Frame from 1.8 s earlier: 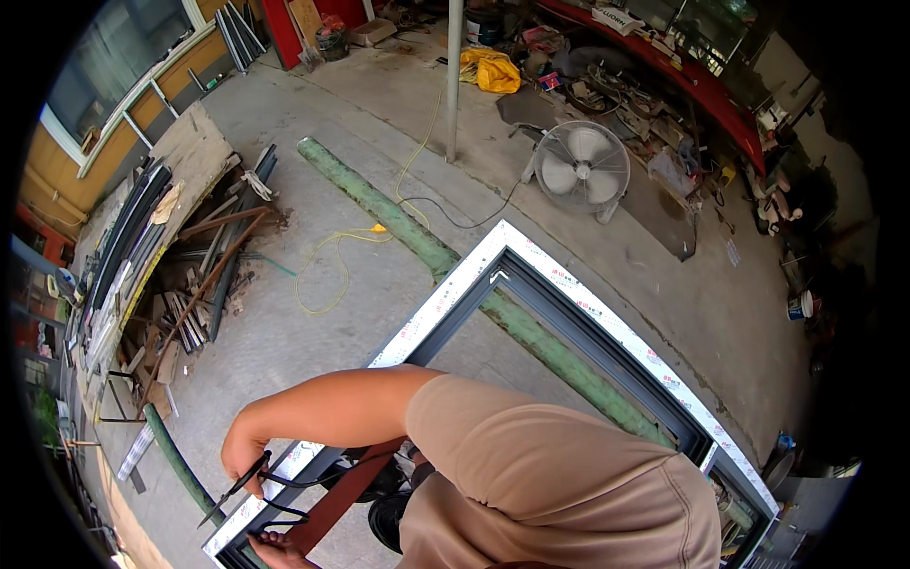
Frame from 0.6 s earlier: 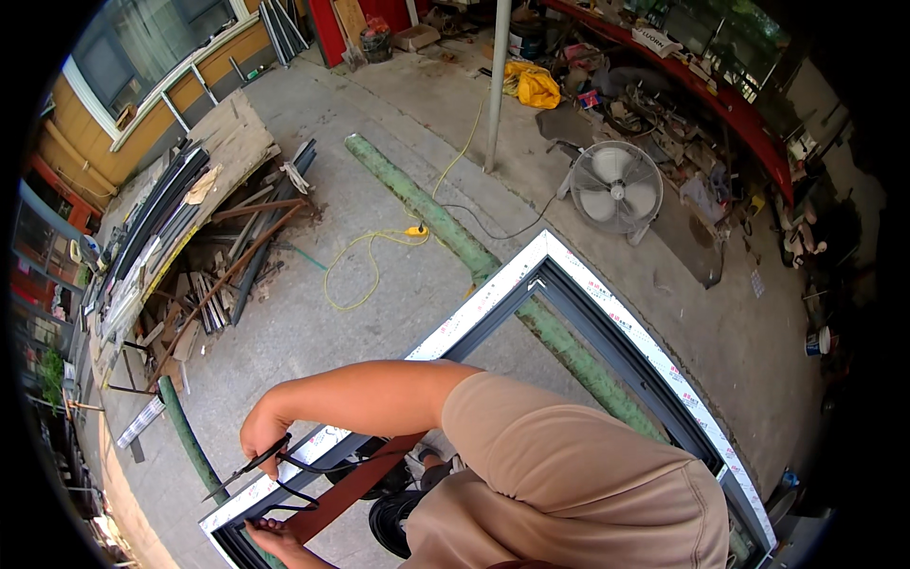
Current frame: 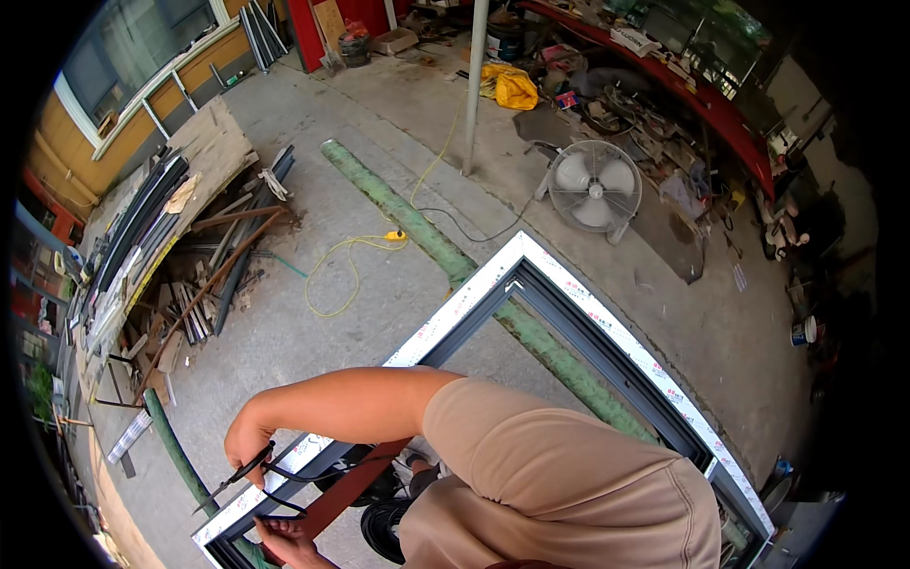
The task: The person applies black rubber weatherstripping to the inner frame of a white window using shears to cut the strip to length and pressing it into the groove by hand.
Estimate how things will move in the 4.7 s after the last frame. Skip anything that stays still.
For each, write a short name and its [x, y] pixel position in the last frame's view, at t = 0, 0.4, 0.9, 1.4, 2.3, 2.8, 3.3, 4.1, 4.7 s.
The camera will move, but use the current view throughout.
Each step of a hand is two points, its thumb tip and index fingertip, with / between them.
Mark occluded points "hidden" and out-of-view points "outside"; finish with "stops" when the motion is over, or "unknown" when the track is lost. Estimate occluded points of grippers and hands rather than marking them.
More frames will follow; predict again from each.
black rubber weatherstrip: [282, 502] [283, 503] [280, 499] [281, 498] [294, 476] [297, 481] stops
left hand: [251, 520]/[267, 527] [259, 518]/[275, 529] [256, 514]/[271, 525] [249, 520]/[267, 527] [280, 502]/[296, 506] [283, 499]/[297, 505] [275, 504]/[286, 507] stops

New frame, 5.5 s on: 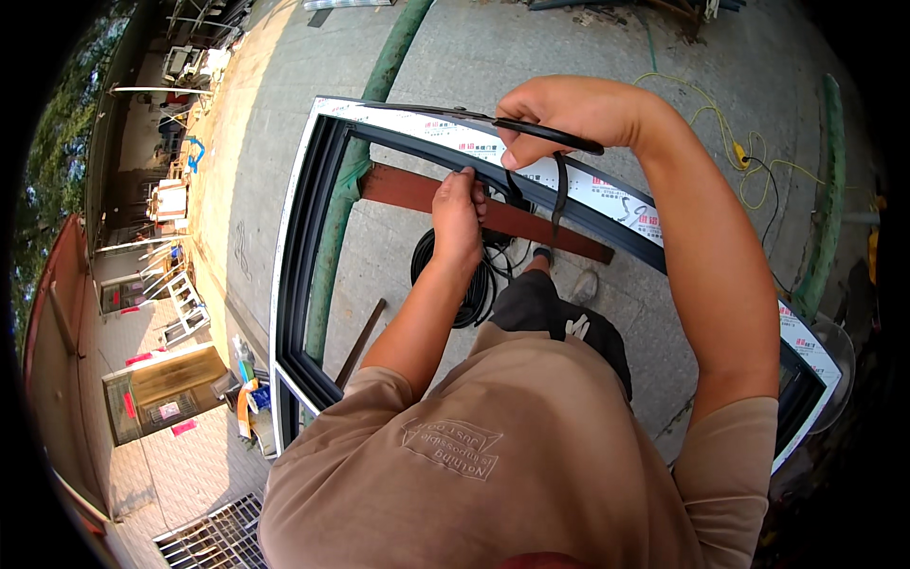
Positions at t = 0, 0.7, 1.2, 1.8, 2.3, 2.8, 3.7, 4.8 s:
large black shears: [492, 119] [494, 118] [497, 116] [502, 117] [660, 219] [857, 345] [818, 373] [829, 375]
black rubber weatherstrip: [512, 185] [520, 185] [524, 182] [525, 183] [624, 283] [712, 330] [738, 342] [707, 333]
left hand: [465, 169]/[473, 183] [497, 181]/[495, 199] [504, 185]/[502, 203] [510, 180]/[519, 197] [510, 177]/[519, 195] [502, 171]/[512, 186] [536, 192]/[536, 209] [541, 192]/[551, 212]
right hand: [506, 169]/[520, 153] [509, 166]/[530, 151] [510, 167]/[532, 150] [511, 167]/[532, 150] [653, 300]/[672, 275] [824, 376]/[829, 383] [783, 388]/[795, 393] [794, 381]/[804, 382]

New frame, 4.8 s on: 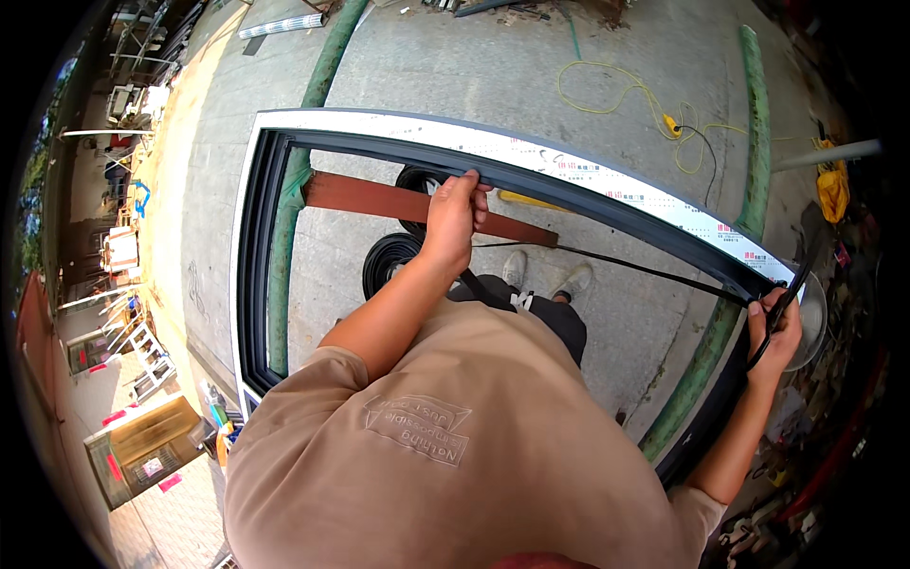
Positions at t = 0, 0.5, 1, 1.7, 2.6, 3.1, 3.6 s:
large black shears: [792, 289] [797, 283] [797, 283] [794, 290] [794, 292] [794, 294] [827, 291]
black rubber weatherstrip: [654, 272] [655, 279] [659, 273] [656, 276] [651, 277] [656, 275] [679, 300]
left hand: [471, 172]/[484, 189] [459, 169]/[460, 187] [446, 167]/[452, 182] [420, 160]/[425, 177] [355, 153]/[366, 162] [380, 172]/[400, 173] [642, 309]/[653, 282]
right hand: [757, 303]/[768, 301] [756, 305]/[769, 301] [755, 306]/[768, 302] [759, 305]/[770, 302] [760, 305]/[771, 303] [763, 306]/[773, 303] [839, 321]/[829, 300]

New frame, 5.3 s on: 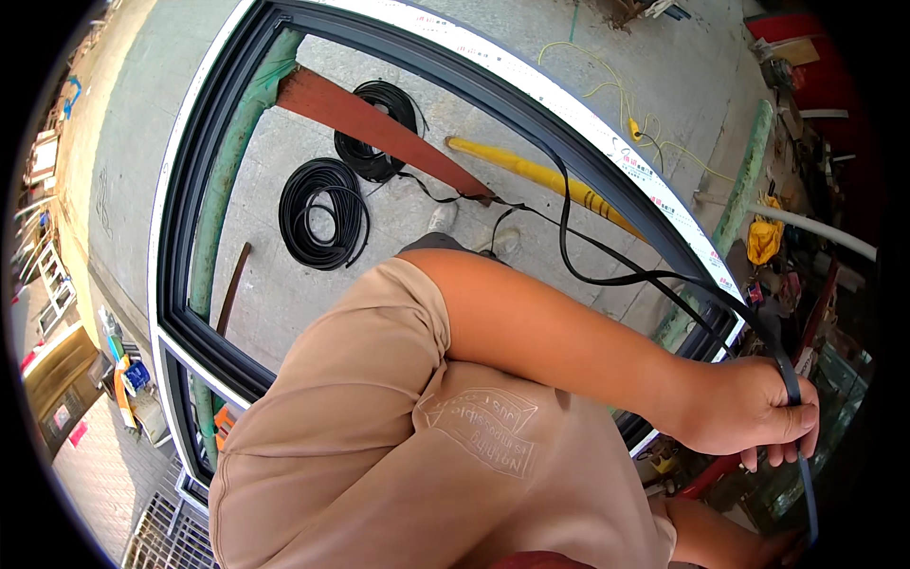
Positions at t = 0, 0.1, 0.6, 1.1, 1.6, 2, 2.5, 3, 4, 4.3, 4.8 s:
large black shears: hidden hidden [722, 454] [694, 356] [678, 351] [732, 366] [718, 309] [705, 291] stops
black rubber weatherstrip: [739, 306] [762, 337] [680, 363] [651, 334] [631, 326] [660, 298] [646, 343] [654, 331] [653, 330] [653, 329] [661, 331]
left hand: [815, 416]/[788, 457] [805, 399]/[783, 442] [683, 434]/[661, 442] [639, 418]/[638, 415] [603, 415]/[602, 412] [622, 402]/[629, 386] [641, 257]/[634, 271] [646, 246]/[638, 271] [657, 258]/[655, 272] [654, 256]/[652, 272] [590, 198]/[593, 217]

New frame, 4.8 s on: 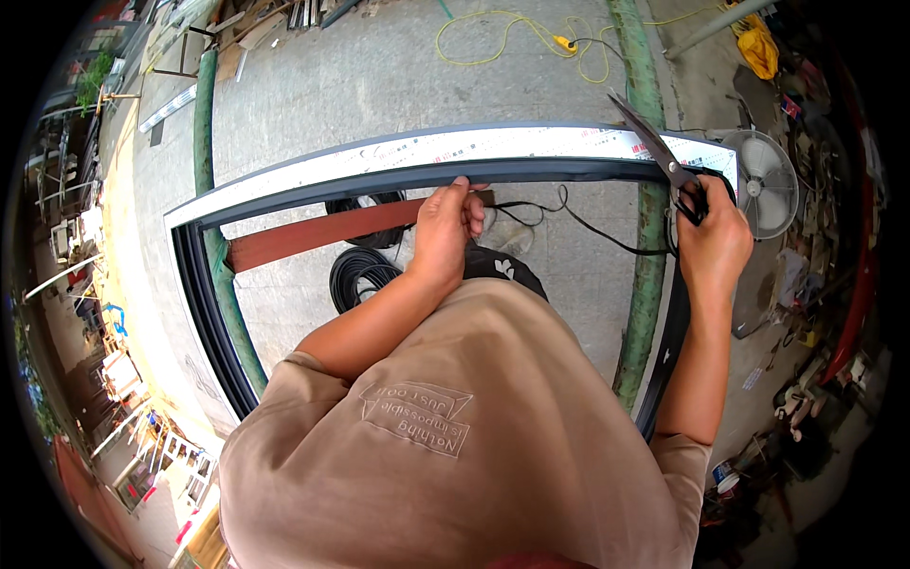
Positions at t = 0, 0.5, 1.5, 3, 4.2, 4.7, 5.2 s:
large black shears: [675, 171] [678, 172] [682, 174] [672, 174] [661, 172] [670, 225] [747, 382]
black rubber weatherstrip: [633, 250] [634, 251] [634, 250] [637, 250] [638, 251] [645, 221] [679, 284]
left hand: [460, 180]/[483, 190] [458, 180]/[479, 190] [396, 183]/[409, 196] [512, 175]/[531, 193] [614, 177]/[631, 195] [616, 175]/[634, 196] [622, 177]/[638, 198]
right hand: [690, 202]/[698, 182] [690, 205]/[697, 182] [692, 205]/[700, 184] [685, 202]/[694, 184] [681, 206]/[690, 189] [659, 267]/[679, 263] [714, 373]/[719, 383]

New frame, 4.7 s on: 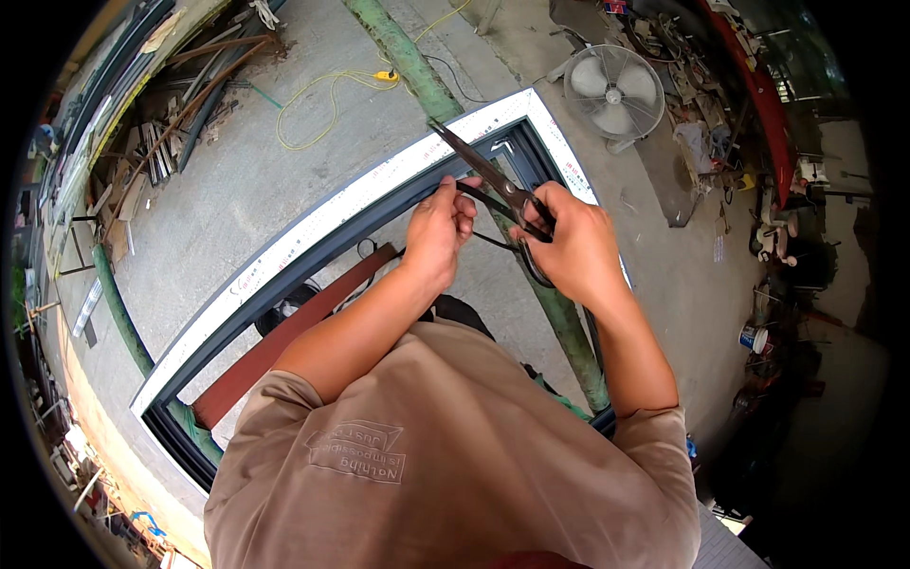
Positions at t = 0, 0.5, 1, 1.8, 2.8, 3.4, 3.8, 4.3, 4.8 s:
large black shears: [512, 192] [678, 272] [642, 175] [637, 119] [629, 120] [625, 121] [624, 119] [620, 119] [624, 156]
black rubber weatherstrip: [491, 202] [554, 235] [561, 173] [560, 138] [555, 140] [550, 140] [552, 141] [555, 141] [570, 152]
left hand: [448, 179]/[474, 186] [453, 178]/[478, 185] [474, 165]/[496, 173] [471, 163]/[478, 197] [464, 171]/[481, 200] [442, 183]/[458, 198] [428, 183]/[453, 200] [484, 199]/[493, 204] [549, 148]/[564, 137]
right hand: [524, 233]/[539, 219] [639, 286]/[651, 290] [600, 192]/[618, 194] [592, 149]/[603, 157] [587, 157]/[592, 156] [585, 156]/[592, 157] [583, 155]/[589, 157] [578, 153]/[585, 156] [587, 162]/[591, 170]

